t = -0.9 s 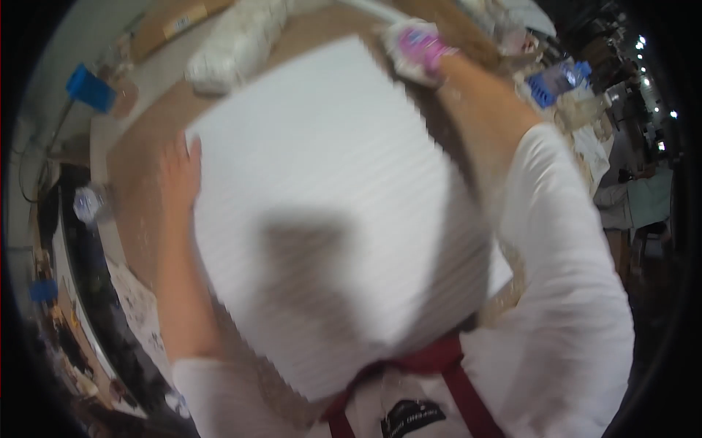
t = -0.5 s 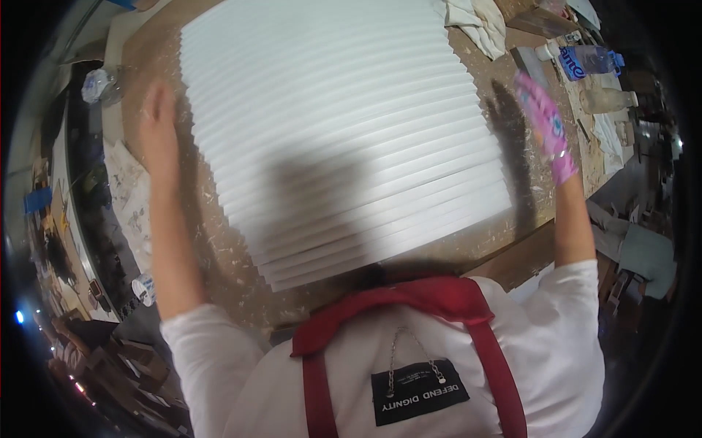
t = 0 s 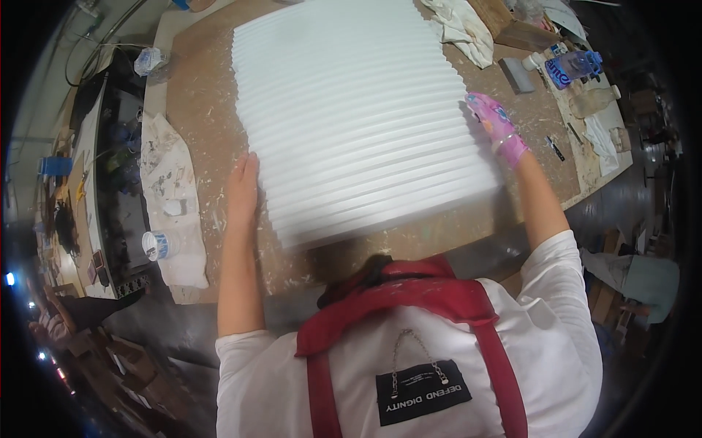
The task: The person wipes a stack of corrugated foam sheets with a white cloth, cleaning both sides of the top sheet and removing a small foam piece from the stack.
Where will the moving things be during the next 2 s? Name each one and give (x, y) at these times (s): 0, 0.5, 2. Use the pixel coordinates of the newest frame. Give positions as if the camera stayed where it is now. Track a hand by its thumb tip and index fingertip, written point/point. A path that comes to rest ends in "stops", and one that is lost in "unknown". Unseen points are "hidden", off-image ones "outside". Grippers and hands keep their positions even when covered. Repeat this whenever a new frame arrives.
long white foam strip: hidden (345, 101) (439, 156)
left hand: (253, 157)/(249, 154) (190, 120)/(188, 108) (467, 118)/(459, 115)
right hand: (466, 99)/(465, 95) (510, 116)/(504, 103) (478, 227)/(467, 221)

